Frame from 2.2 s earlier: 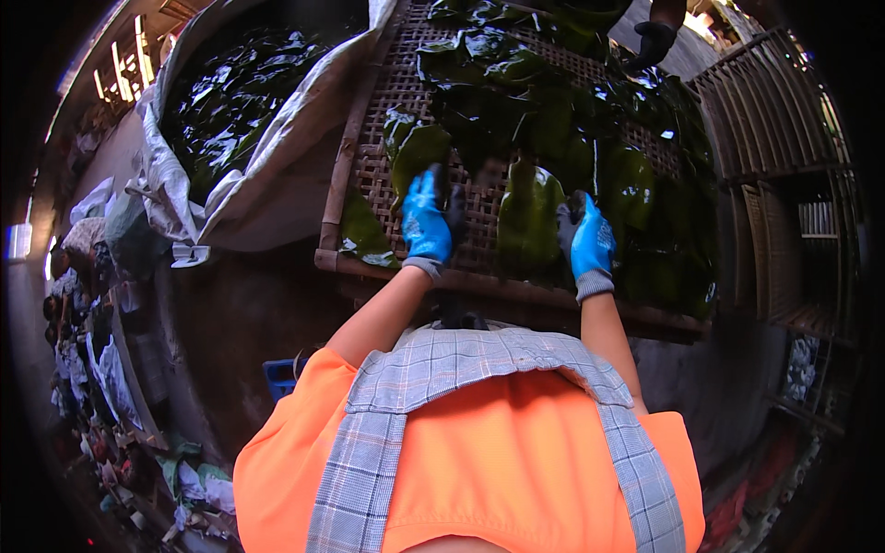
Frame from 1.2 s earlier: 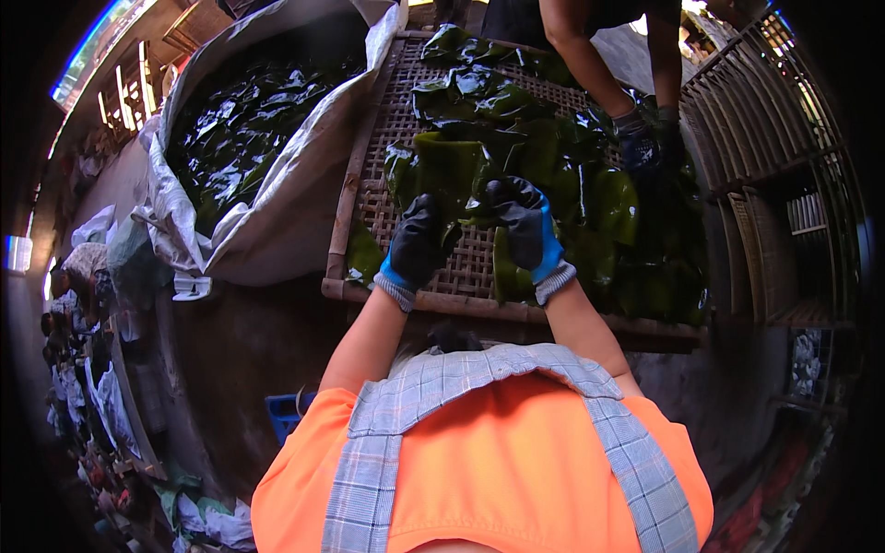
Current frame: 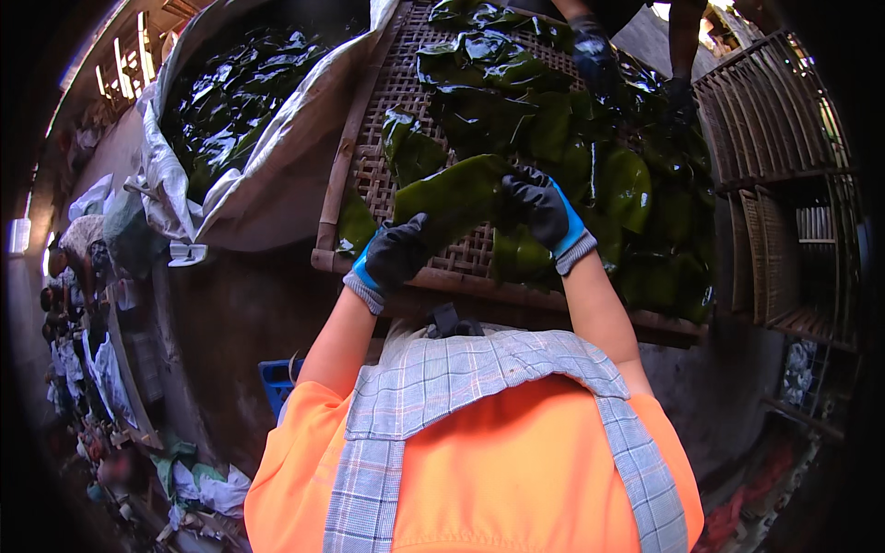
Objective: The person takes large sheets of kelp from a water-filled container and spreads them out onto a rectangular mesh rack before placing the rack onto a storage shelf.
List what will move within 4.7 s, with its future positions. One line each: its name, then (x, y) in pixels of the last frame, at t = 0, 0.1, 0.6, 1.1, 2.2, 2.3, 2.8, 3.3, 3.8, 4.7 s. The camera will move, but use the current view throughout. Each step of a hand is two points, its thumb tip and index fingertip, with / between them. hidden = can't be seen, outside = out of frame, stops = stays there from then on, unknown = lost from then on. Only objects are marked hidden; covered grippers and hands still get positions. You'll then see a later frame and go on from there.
green kelp sheet: (454, 200) (459, 207) (460, 229) stops
green kelp sheet: (412, 147) (412, 147) (412, 147) (392, 135) (506, 212) (462, 198) (278, 135) (365, 165) stops
dark green kelp sheet: hidden hidden hidden hidden hidden hidden (421, 94) (421, 94) (453, 103) (459, 124)
left hand: (426, 237)/(431, 222) (435, 248)/(435, 232) (439, 260)/(450, 269) (381, 210)/(388, 201) (422, 198)/(426, 173) (404, 188)/(406, 161) (357, 122)/(379, 108) (366, 166)/(368, 152) (369, 176)/(368, 161) (422, 152)/(437, 131)
right hand: (514, 183)/(504, 173) (505, 176)/(496, 174) (460, 157)/(467, 140) (396, 150)/(414, 135) (485, 139)/(467, 136) (460, 132)/(446, 126) (400, 131)/(394, 125) (425, 174)/(435, 160) (468, 140)/(490, 115) (520, 120)/(519, 109)

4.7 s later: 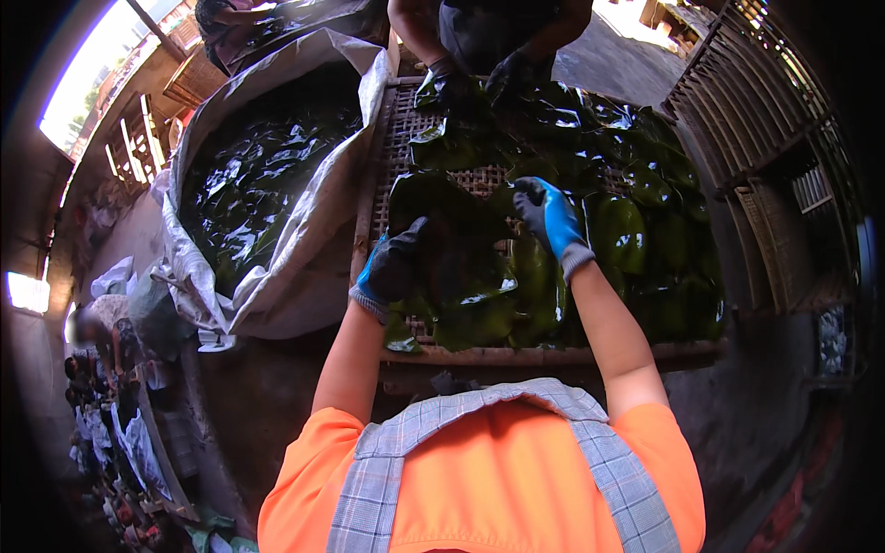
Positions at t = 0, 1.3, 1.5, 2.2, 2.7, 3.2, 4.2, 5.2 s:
dark green kelp sheet: (449, 232) (489, 225) (509, 214) (456, 242) (428, 173) (469, 212) (464, 233) hidden
broad green kelp sheet: (445, 147) (445, 147) (445, 147) (445, 147) (445, 147) (445, 147) (445, 147) (456, 170)
left hand: (427, 247)/(436, 225) (471, 238)/(487, 229) (442, 229)/(438, 210) (460, 240)/(519, 241) (422, 193)/(431, 184) (428, 199)/(433, 192) (433, 212)/(438, 215) (463, 184)/(481, 178)
right hand: (508, 198)/(505, 187) (522, 215)/(510, 209) (552, 216)/(541, 201) (532, 249)/(492, 229) (473, 185)/(464, 181) (513, 199)/(506, 198) (504, 216)/(511, 218) (464, 199)/(466, 174)

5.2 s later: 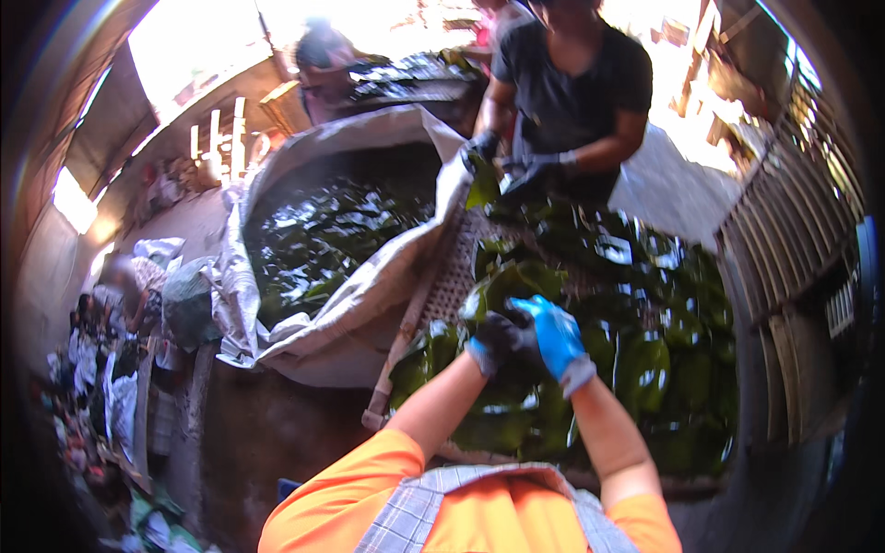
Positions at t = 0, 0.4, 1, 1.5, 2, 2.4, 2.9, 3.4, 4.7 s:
broad green kelp sheet: (512, 288) (485, 296) (468, 294) (482, 309) (562, 313) (466, 269) (447, 287) (447, 303) (454, 299)
left hand: (516, 304)/(532, 301) (473, 297)/(495, 276) (437, 306)/(449, 296) (439, 318)/(467, 301) (488, 329)/(501, 321) (437, 291)/(450, 284) (449, 319)/(451, 311) (453, 320)/(461, 314) (576, 323)/(596, 323)
right hand: (513, 319)/(521, 296) (508, 290)/(514, 268) (539, 291)/(516, 286) (533, 341)/(534, 317) (587, 319)/(571, 314) (505, 272)/(494, 272) (474, 267)/(475, 265) (465, 265)/(468, 252) (646, 304)/(645, 283)

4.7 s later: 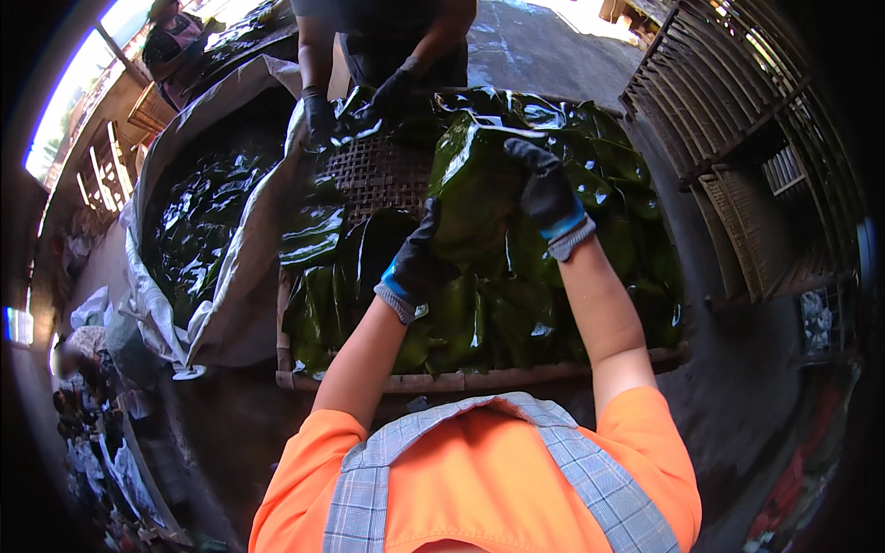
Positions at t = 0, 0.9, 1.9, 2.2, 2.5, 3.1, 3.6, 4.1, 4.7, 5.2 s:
green kelp sheet: (477, 187) (435, 249) (494, 258) (492, 181) (498, 184) (493, 178) (493, 178) (493, 178) hidden hidden
dark green kelp sheet: hidden hidden (451, 219) (456, 225) (460, 230) (467, 238) (468, 238) (471, 245) (491, 236) hidden
left hand: (427, 216)/(456, 209) (368, 247)/(389, 232) (477, 252)/(501, 243) (461, 168)/(471, 164) (463, 168)/(459, 174) (446, 235)/(427, 217) (452, 238)/(436, 215) (459, 234)/(447, 247) (236, 269)/(235, 264) (231, 322)/(231, 330)
right hand: (506, 172)/(499, 150) (478, 231)/(465, 201) (495, 237)/(482, 222) (534, 173)/(523, 166) (539, 173)/(541, 172) (483, 239)/(492, 219) (487, 234)/(483, 221) (490, 238)/(494, 226) (497, 203)/(493, 193) (203, 272)/(208, 267)

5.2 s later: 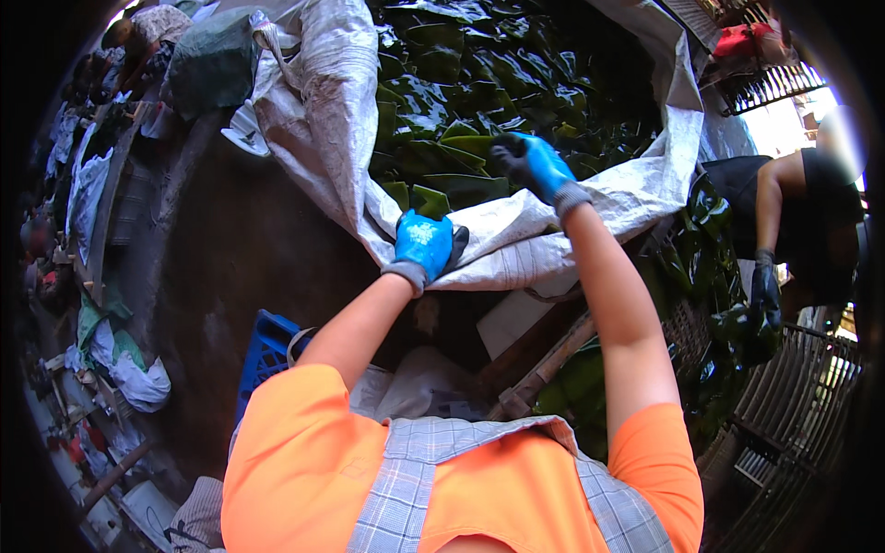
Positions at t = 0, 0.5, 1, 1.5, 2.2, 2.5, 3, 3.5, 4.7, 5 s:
rectangular bamboo mesh rack: (664, 339) (664, 339) (664, 339) (664, 339) (637, 349) (639, 345) (682, 331) (703, 357) (703, 344) (705, 340)
folded olive kelp sheet: (470, 152) (463, 155) (481, 135) (609, 258) (515, 279) (501, 248) (561, 280) hidden (542, 297) (552, 307)
left hand: (458, 232)/(440, 231) (463, 228)/(453, 218) (415, 101)/(484, 106) (598, 225)/(617, 231) (524, 268)/(530, 266) (525, 274)/(526, 263) (586, 314)/(584, 304) (609, 361)/(608, 354) (590, 360)/(591, 355) (592, 365)/(593, 359)
right hand: (494, 151)/(497, 146) (498, 156)/(496, 142) (516, 185)/(499, 169) (643, 302)/(637, 266) (612, 493)/(611, 487) (608, 484)/(613, 473) (645, 485)/(654, 478) (670, 496)/(674, 489) (687, 506)/(691, 495) (694, 496)/(696, 488)

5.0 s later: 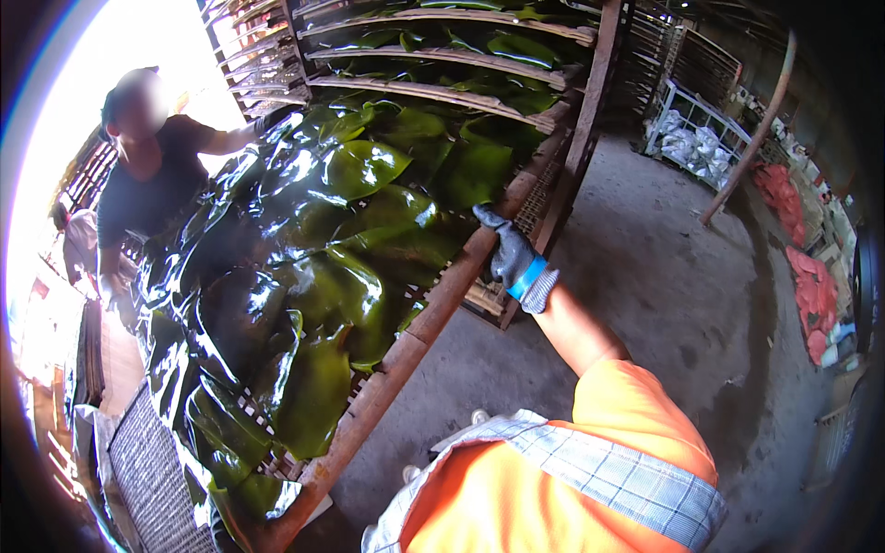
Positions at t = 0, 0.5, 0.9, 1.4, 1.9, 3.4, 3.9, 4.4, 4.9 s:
rectangular bamboo mesh rack: (325, 249) (322, 270) (317, 253) (308, 274) (307, 277) (309, 245) (337, 195) (334, 180) (334, 180)
folded olive kelp sheet: (235, 514) (246, 519) (255, 523) (267, 527) (252, 532) (310, 365) (351, 281) (350, 289) (263, 493)
left hand: (320, 439)/(325, 429) (314, 452)/(317, 441) (304, 458)/(307, 447) (243, 502)/(242, 487) (257, 474)/(258, 459) (287, 343)/(309, 339) (345, 264)/(374, 268) (337, 287)/(353, 290) (253, 490)/(254, 481)
right hand: (482, 206)/(471, 206) (481, 210)/(467, 208) (479, 202)/(473, 199) (482, 208)/(475, 186) (478, 198)/(469, 187) (383, 319)/(378, 307) (463, 320)/(446, 311) (477, 340)/(462, 336) (295, 390)/(292, 386)

